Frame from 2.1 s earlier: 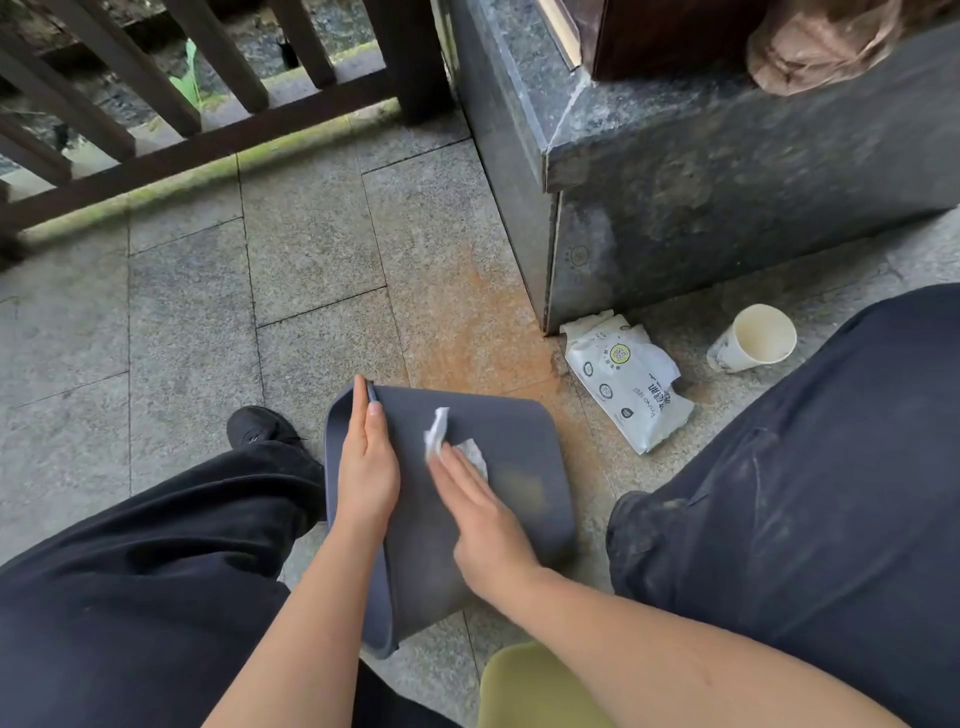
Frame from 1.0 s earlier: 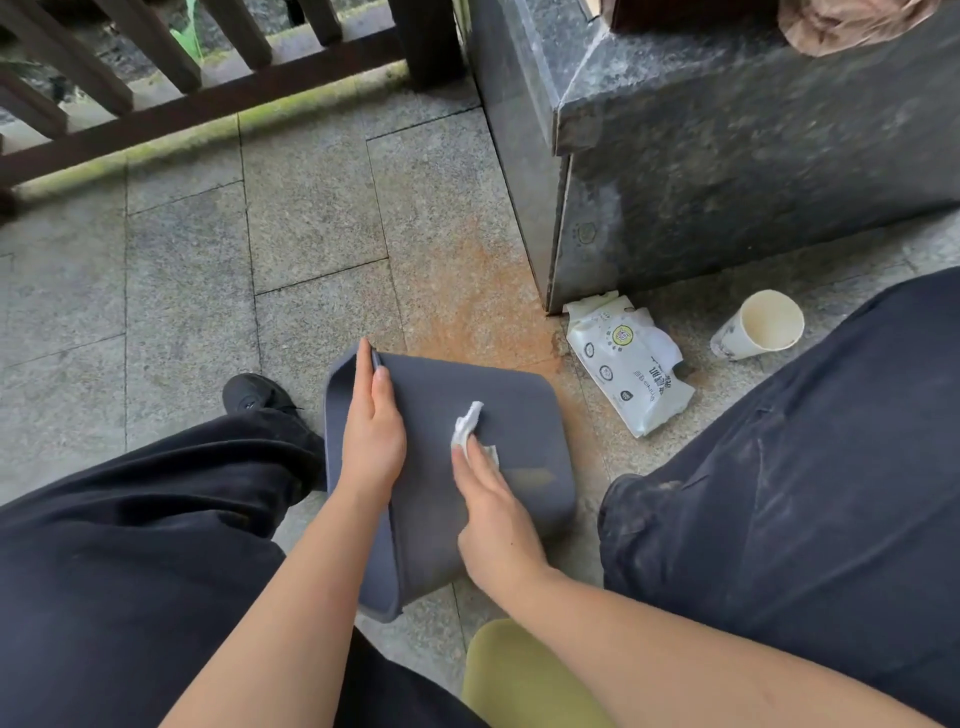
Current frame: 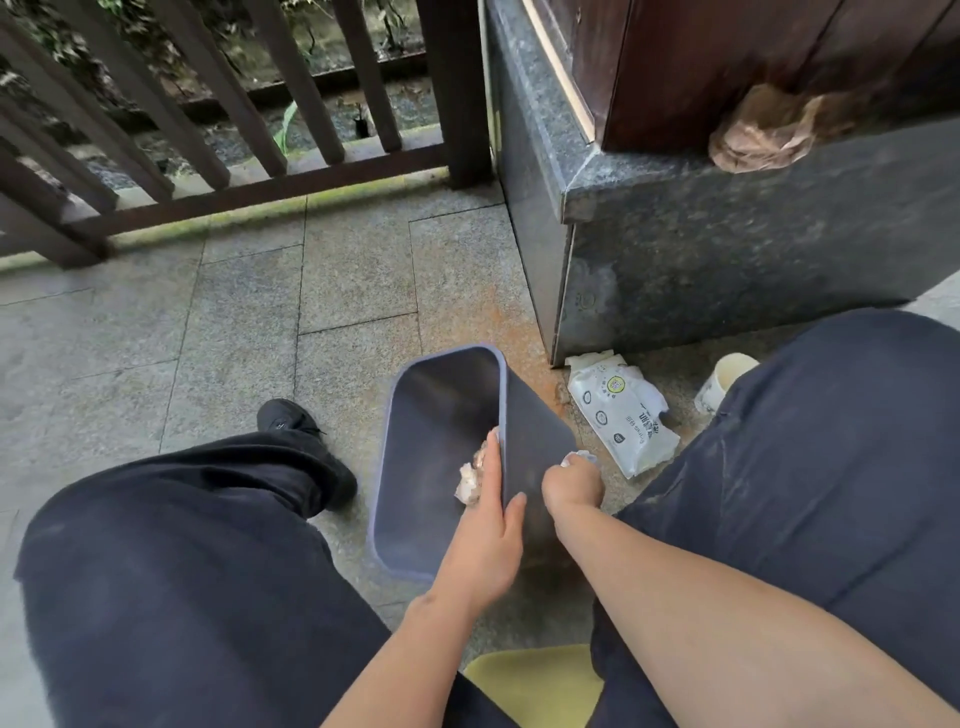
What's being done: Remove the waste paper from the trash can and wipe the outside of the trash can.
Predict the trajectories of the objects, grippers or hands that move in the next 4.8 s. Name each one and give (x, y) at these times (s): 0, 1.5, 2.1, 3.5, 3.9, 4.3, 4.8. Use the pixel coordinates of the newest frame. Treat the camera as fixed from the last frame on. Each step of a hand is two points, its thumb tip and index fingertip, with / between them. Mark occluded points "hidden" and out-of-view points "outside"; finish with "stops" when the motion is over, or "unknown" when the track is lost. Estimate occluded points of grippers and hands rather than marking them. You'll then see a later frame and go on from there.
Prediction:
gray plastic trash can: (468, 462) (452, 490) (437, 484) (438, 479) (438, 481) (436, 482) (437, 473)
crumpled white wet wipe: (579, 459) (517, 431) (428, 394) (540, 460) (433, 399) (463, 423) (555, 468)
left hand: (524, 492)/(494, 433) (444, 424)/(425, 386) (427, 414)/(428, 391) (408, 413)/(412, 416) (422, 410)/(426, 403) (403, 411)/(410, 410) (417, 410)/(410, 383)
right hand: (562, 475)/(553, 471) (525, 440)/(507, 411) (457, 430)/(424, 405) (545, 487)/(530, 462) (471, 460)/(431, 412) (501, 476)/(460, 429) (550, 482)/(547, 474)

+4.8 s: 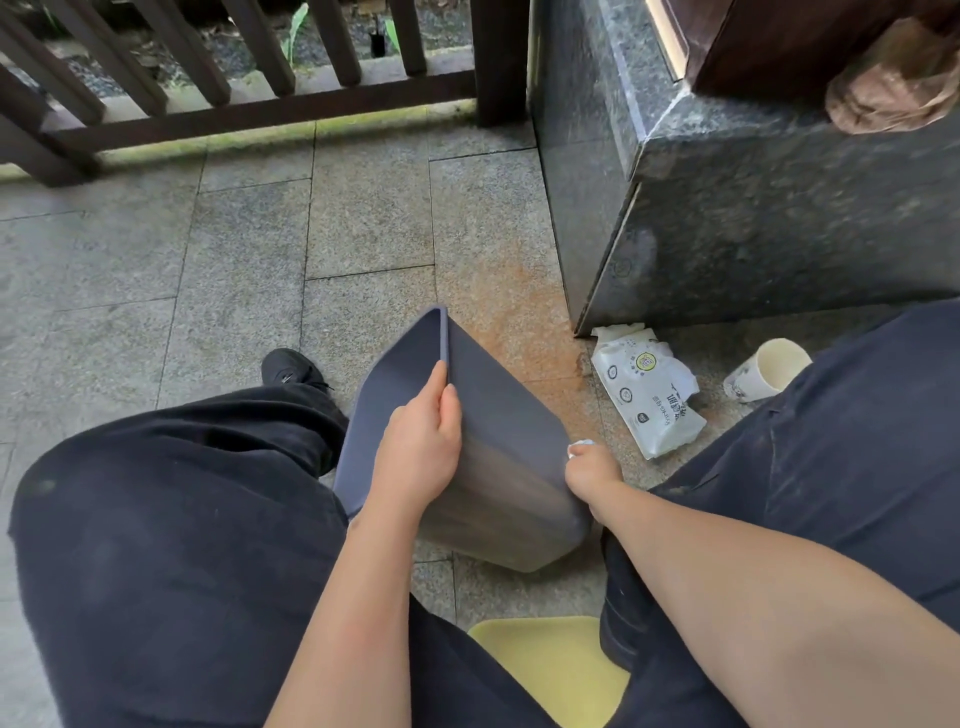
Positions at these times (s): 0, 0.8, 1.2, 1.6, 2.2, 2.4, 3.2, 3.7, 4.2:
gray plastic trash can: (465, 453) (466, 431) (477, 444) (483, 443) (480, 452) (470, 445) (470, 435) (475, 439) (481, 446)
crumpled white wet wipe: (579, 447) (538, 388) (484, 364) (481, 336) (442, 344) (470, 348) (428, 337) (563, 395) (441, 335)
left hand: (448, 384)/(439, 352) (426, 375)/(420, 344) (456, 359)/(432, 337) (479, 355)/(440, 342) (450, 376)/(415, 346) (426, 378)/(391, 352) (438, 369)/(413, 329) (451, 388)/(452, 346) (459, 384)/(457, 341)
right hand: (572, 462)/(568, 453) (544, 413)/(529, 394) (509, 384)/(474, 364) (519, 383)/(480, 345) (485, 403)/(448, 356) (521, 414)/(473, 361) (470, 385)/(427, 364) (577, 405)/(560, 395) (501, 395)/(451, 360)

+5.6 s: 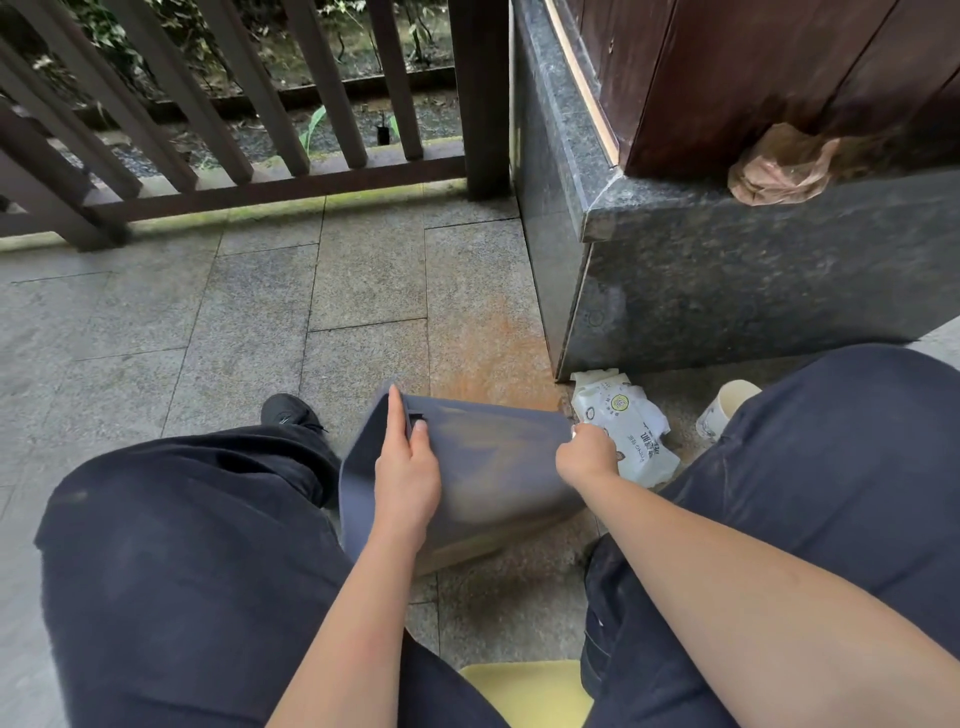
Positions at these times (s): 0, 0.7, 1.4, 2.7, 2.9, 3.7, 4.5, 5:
gray plastic trash can: (462, 473) (460, 466) (464, 465) (453, 470) (452, 463) (451, 461) (449, 468) (442, 466)
crumpled white wet wipe: (576, 432) (480, 381) (533, 394) (472, 398) (569, 414) (558, 408) (534, 372) (554, 416)
left hand: (419, 422)/(394, 382) (413, 421)/(395, 374) (423, 416)/(413, 372) (387, 407)/(370, 376) (387, 398)/(374, 374) (415, 392)/(371, 372) (420, 405)/(385, 377) (414, 402)/(382, 377)
right hand: (576, 450)/(574, 435) (498, 439)/(467, 388) (537, 446)/(520, 412) (510, 458)/(459, 387) (571, 460)/(559, 417) (558, 442)/(552, 397) (548, 408)/(538, 364) (554, 447)/(547, 416)

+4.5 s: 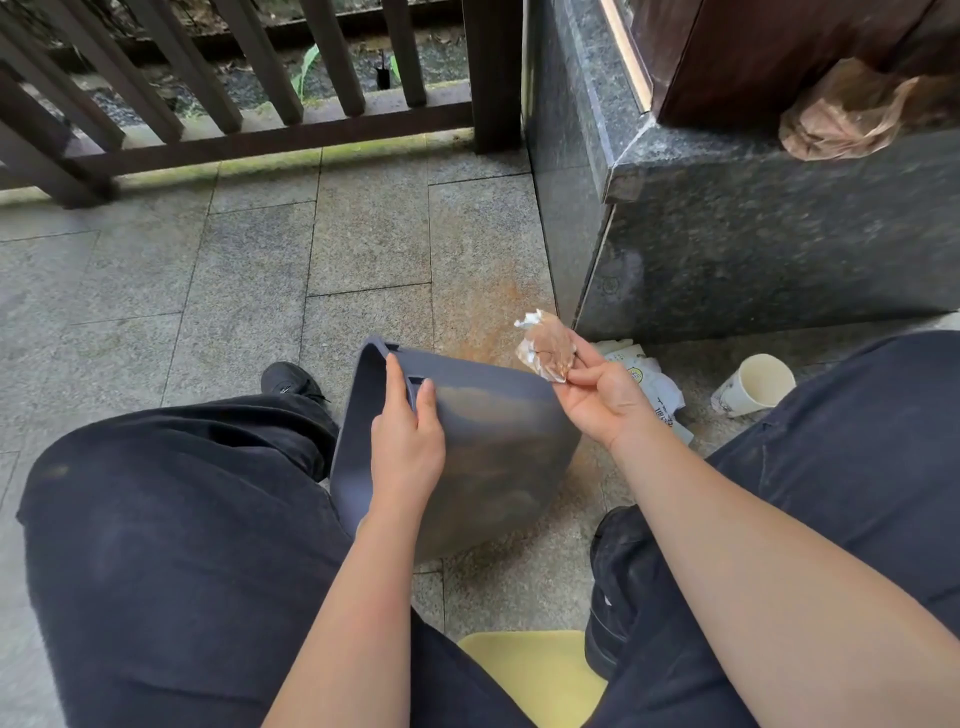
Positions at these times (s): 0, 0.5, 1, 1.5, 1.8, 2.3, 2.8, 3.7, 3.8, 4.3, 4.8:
gray plastic trash can: (454, 450) (447, 448) (449, 449) (447, 445) (449, 451) (443, 460) (436, 468) (440, 476) (448, 486) (454, 478) (455, 467)
crumpled white wet wipe: (546, 347) (566, 393) (418, 352) (542, 382) (437, 358) (547, 386) (427, 386) (559, 411) (560, 425) (561, 423) (544, 397)
left hand: (423, 383)/(385, 352) (417, 380)/(382, 352) (411, 371)/(392, 346) (421, 371)/(407, 341) (405, 372)/(384, 346) (392, 381)/(367, 360) (382, 374)/(347, 364) (419, 403)/(392, 384) (426, 409)/(399, 388) (429, 401)/(398, 365) (436, 398)/(415, 357)
right hand: (561, 387)/(550, 339) (565, 426)/(558, 392) (475, 404)/(425, 368) (556, 419)/(535, 402) (486, 427)/(436, 368) (541, 451)/(540, 382) (453, 455)/(420, 399) (546, 440)/(541, 423) (550, 445)/(538, 445) (552, 445)/(540, 438) (540, 419)/(533, 396)

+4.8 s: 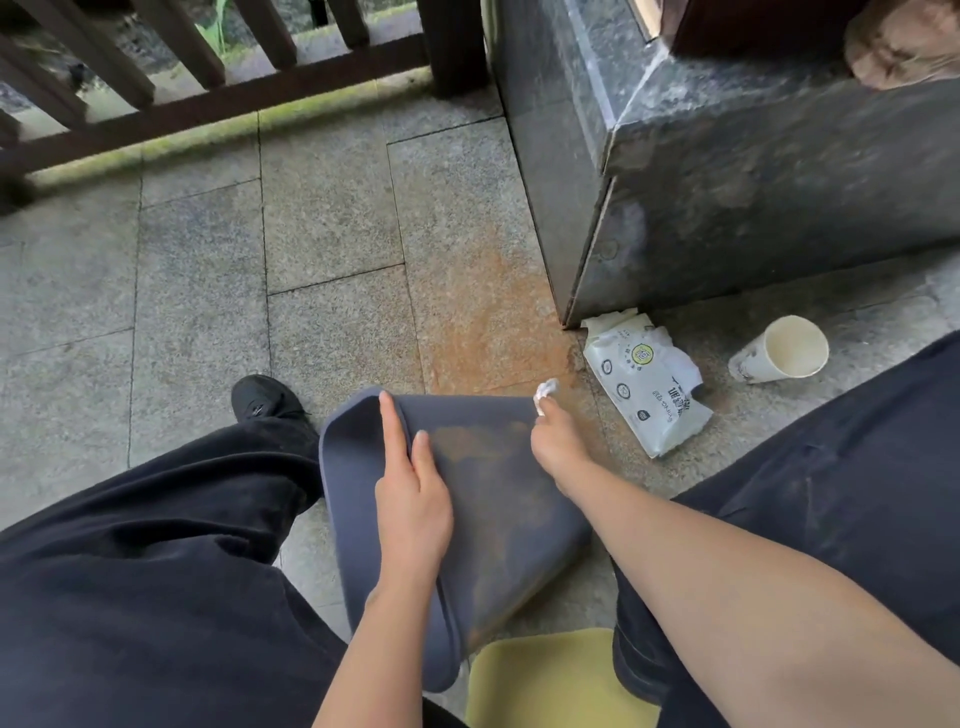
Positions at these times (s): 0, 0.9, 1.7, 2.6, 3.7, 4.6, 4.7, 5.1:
gray plastic trash can: (450, 518) (453, 520) hidden (445, 537) (451, 548) (464, 532) (458, 532) (460, 512)
crumpled white wet wipe: (545, 395) (541, 386) (505, 409) (480, 449) (596, 485) (576, 453) (562, 448) (432, 414)
right hand: (543, 422)/(532, 393) (545, 438)/(529, 395) (525, 489)/(487, 413) (499, 530)/(456, 446) (564, 503)/(569, 494) (566, 488)/(557, 466) (552, 491)/(537, 452) (466, 490)/(422, 430)

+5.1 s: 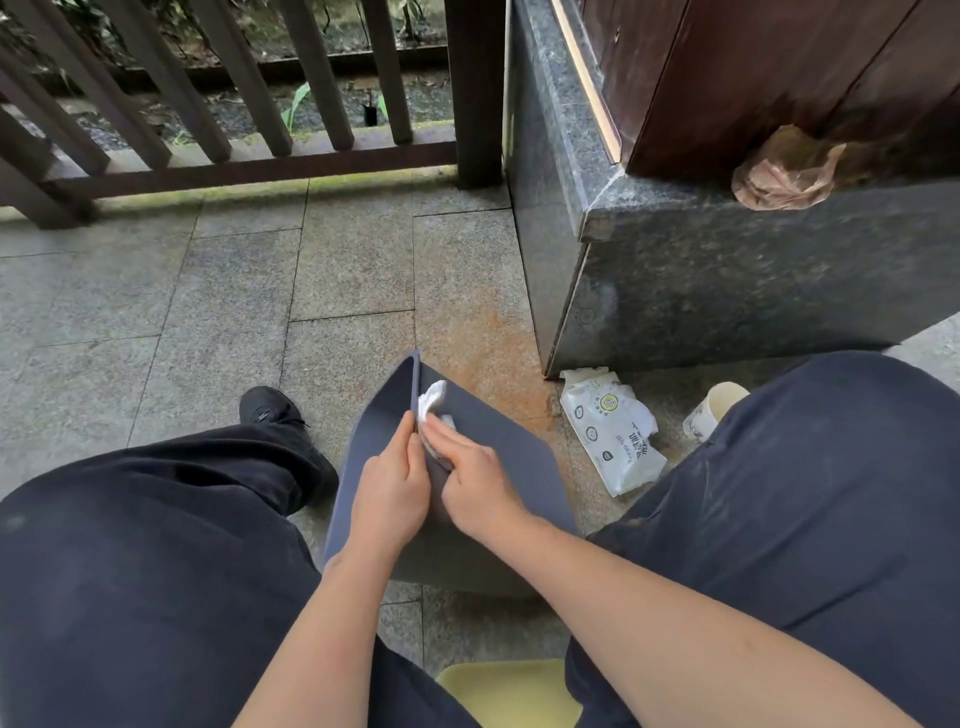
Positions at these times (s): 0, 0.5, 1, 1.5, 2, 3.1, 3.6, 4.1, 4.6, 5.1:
gray plastic trash can: (447, 488) (440, 481) (479, 488) (439, 486) (433, 465) (429, 460) (431, 463) (434, 490) stops
crumpled white wet wipe: (434, 407) (507, 427) (467, 436) (498, 431) (528, 427) (500, 435) (440, 402) (557, 396) (543, 448) (395, 386)
left hand: (411, 435)/(409, 407) (402, 424)/(403, 401) (400, 443)/(401, 424) (350, 427)/(344, 422) (386, 410)/(364, 392) (392, 400)/(383, 381) (400, 398)/(391, 378) (400, 396)/(378, 378) (381, 395)/(381, 368) (381, 398)/(383, 372)
right hand: (453, 473)/(424, 419) (498, 477)/(477, 432) (486, 484)/(452, 438) (570, 486)/(574, 489) (538, 444)/(523, 415) (520, 472)/(490, 431) (463, 440)/(435, 403) (567, 414)/(560, 385) (545, 472)/(535, 438) (413, 443)/(384, 388)

